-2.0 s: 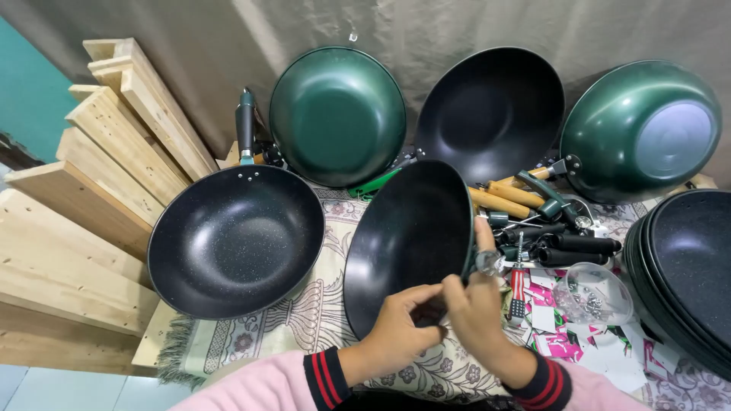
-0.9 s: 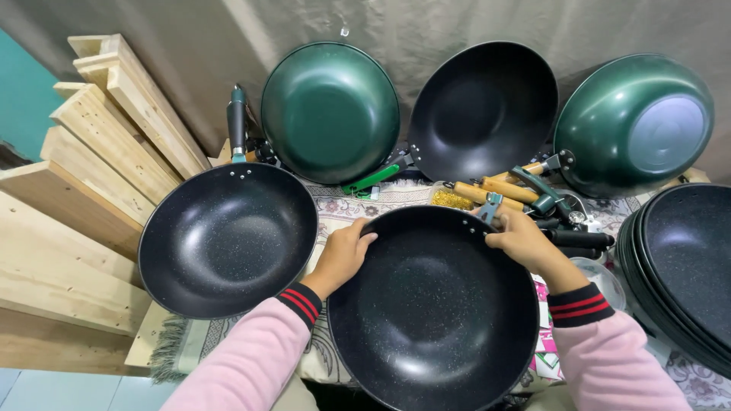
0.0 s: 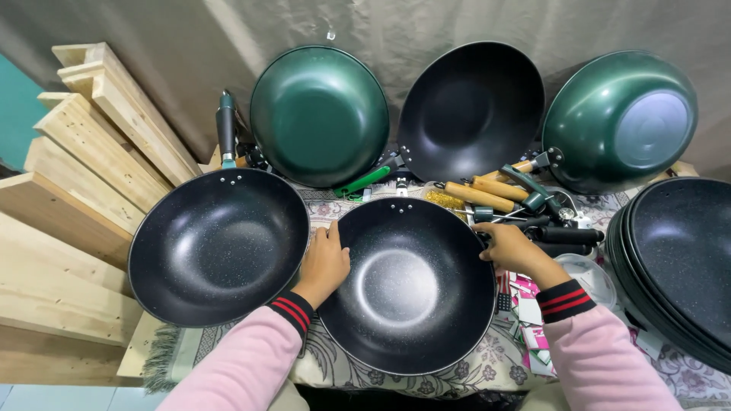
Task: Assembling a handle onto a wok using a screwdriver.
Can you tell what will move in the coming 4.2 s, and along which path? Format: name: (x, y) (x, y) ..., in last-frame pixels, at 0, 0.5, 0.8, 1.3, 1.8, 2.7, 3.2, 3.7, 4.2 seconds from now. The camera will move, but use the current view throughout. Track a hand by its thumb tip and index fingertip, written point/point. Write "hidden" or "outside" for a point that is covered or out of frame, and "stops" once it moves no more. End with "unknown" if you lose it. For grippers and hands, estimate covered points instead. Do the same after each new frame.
screwdriver with red striped handle: (504, 285) (504, 285) (503, 280) (514, 262) (449, 236) (391, 251) stops
left hand: (346, 248)/(333, 224) (406, 257)/(404, 234) (502, 270)/(501, 242) (518, 282)/(514, 254) (454, 274)/(425, 245) (395, 281)/(387, 260) (401, 286)/(389, 256) stops
right hand: (483, 255)/(475, 230) (495, 235)/(494, 225) (504, 252)/(513, 257) (518, 274)/(523, 276) (427, 231)/(434, 247) (380, 266)/(385, 249) (387, 262)/(387, 249) (379, 269)/(386, 263) (380, 274)/(384, 265)

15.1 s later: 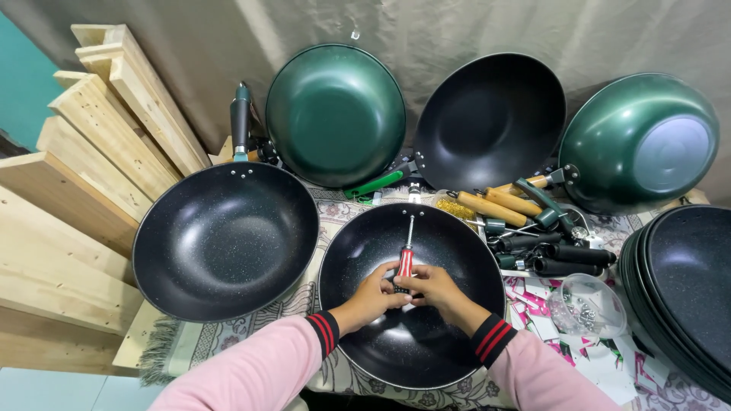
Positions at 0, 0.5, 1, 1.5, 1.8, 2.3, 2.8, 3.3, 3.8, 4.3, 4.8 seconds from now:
right hand: (390, 279)/(395, 275) (394, 274)/(399, 270) (407, 267)/(405, 269) (406, 264)/(407, 265) (409, 264)/(408, 267) (397, 272)/(401, 273) (393, 279)/(400, 273) (391, 279)/(398, 275) (393, 281)/(398, 273) (393, 280)/(400, 268) (396, 281)/(405, 264)

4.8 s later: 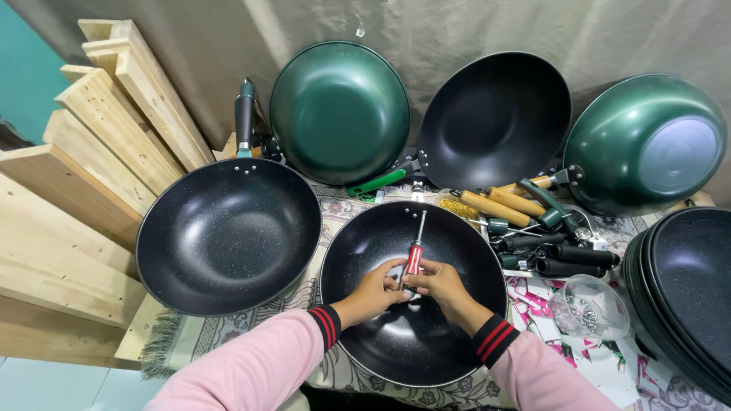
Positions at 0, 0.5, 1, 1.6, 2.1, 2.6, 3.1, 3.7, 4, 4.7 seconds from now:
right hand: (398, 280)/(407, 263) (398, 278)/(404, 271) stops

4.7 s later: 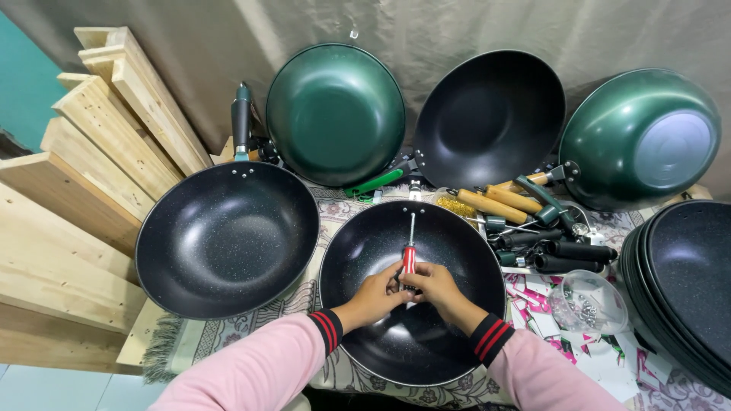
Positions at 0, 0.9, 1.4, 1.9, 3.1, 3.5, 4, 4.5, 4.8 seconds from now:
screwdriver with red striped handle: (409, 260) (412, 258) (413, 258) (412, 258) (413, 260) (449, 245) (538, 266) (525, 263) (521, 272)
left hand: (409, 297)/(403, 262) (412, 292)/(407, 259) (412, 296)/(409, 263) (412, 295)/(408, 264) (417, 298)/(410, 261) (455, 290)/(444, 238) (538, 307)/(527, 263) (517, 303)/(524, 274) (465, 269)/(472, 247)
right hand: (395, 277)/(398, 274) (400, 272)/(402, 269) (402, 272)/(403, 271) (395, 270)/(399, 271) (402, 278)/(417, 256) (441, 246)/(449, 240) (527, 263)/(541, 257) (516, 271)/(536, 264) (515, 273)/(540, 263)

